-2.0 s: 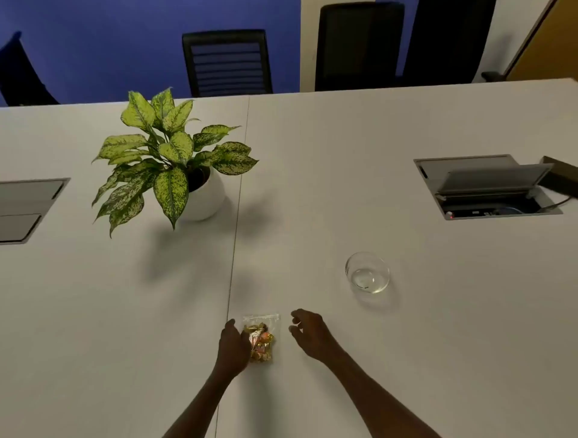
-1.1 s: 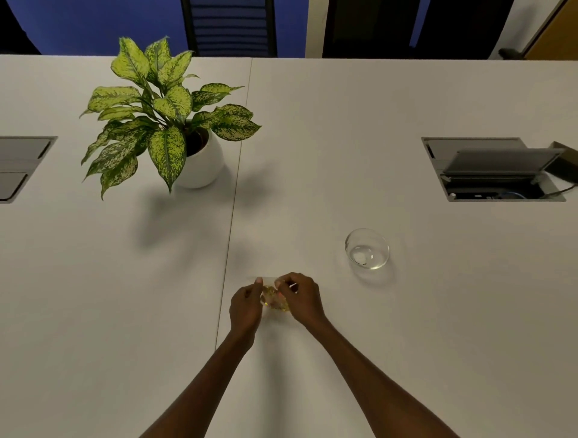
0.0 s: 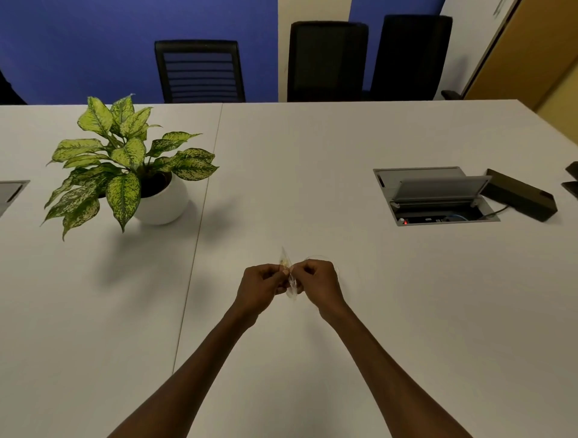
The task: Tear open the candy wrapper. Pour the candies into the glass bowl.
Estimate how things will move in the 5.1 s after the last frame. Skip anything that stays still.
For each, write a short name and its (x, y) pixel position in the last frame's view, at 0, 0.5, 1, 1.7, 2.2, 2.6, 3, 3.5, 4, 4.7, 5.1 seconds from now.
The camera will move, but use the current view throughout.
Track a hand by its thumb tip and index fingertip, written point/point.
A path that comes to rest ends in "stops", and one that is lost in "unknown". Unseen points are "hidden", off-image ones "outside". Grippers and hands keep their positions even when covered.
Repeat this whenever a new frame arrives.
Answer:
clear plastic candy bag: (288, 275) (293, 264) (297, 260) (289, 257) (281, 278) (294, 277) (307, 283) (313, 282) (315, 281) (318, 278) (318, 276)
gold and orange candies: (286, 272) (290, 268) (294, 264) (283, 261) (277, 289) (289, 289) (298, 288) (308, 287) (313, 282) (320, 278) (320, 278)
left hand: (286, 270)/(292, 274) (288, 254)/(297, 258) (280, 254)/(284, 259) (277, 251)/(280, 257) (270, 277)/(281, 291) (282, 271)/(293, 279) (296, 275)/(297, 280) (301, 273)/(302, 275) (304, 272)/(305, 273) (303, 265)/(304, 267) (307, 258)/(307, 260)
right hand: (296, 271)/(292, 277) (296, 255)/(292, 261) (320, 249)/(323, 257) (286, 263)/(287, 262) (292, 266)/(289, 268) (316, 265)/(313, 267) (331, 274)/(328, 277) (333, 278)/(330, 282) stops

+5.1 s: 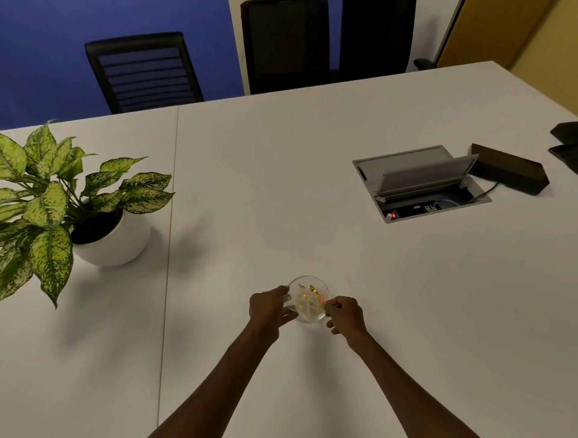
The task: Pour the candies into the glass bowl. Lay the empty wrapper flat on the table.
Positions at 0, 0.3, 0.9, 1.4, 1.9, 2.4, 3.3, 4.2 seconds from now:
clear plastic candy bag: (305, 307) (301, 307) (296, 284) (288, 288) (277, 296) (241, 320) (200, 380) (199, 381)
left hand: (289, 292)/(290, 294) (275, 304)/(273, 301) (271, 296)/(264, 291) (264, 302)/(260, 294) (258, 297)/(256, 292) (218, 327)/(219, 320) (175, 389)/(173, 379) (177, 414)/(180, 386)
right hand: (327, 307)/(325, 310) (326, 303)/(325, 304) (296, 317)/(305, 291) (297, 294)/(301, 288) (290, 293)/(290, 290) (264, 323)/(262, 311) (218, 380)/(216, 371) (214, 399)/(209, 361)

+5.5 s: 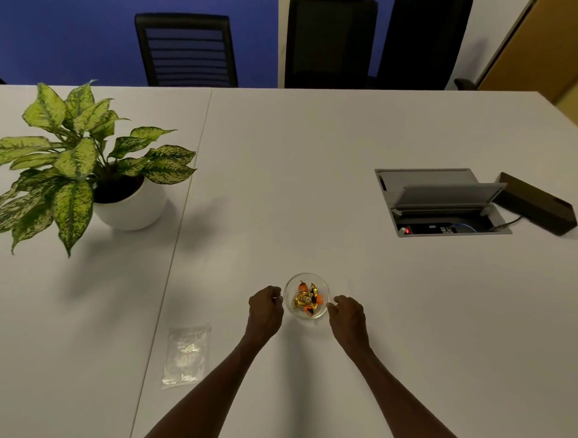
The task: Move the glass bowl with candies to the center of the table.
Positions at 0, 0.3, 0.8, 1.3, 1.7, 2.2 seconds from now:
small glass bowl: (307, 295) (307, 295) (306, 293) (288, 239) (275, 212) (271, 207)
gold and orange candies: (307, 299) (308, 298) (307, 296) (290, 243) (278, 216) (273, 210)
left hand: (278, 298)/(280, 294) (286, 291)/(284, 296) (284, 292)/(287, 289) (266, 239)/(271, 238) (256, 213)/(259, 212) (252, 208)/(255, 206)
right hand: (330, 306)/(336, 301) (330, 300)/(331, 311) (328, 297)/(332, 311) (309, 241)/(315, 253) (295, 211)/(298, 222) (290, 205)/(292, 216)

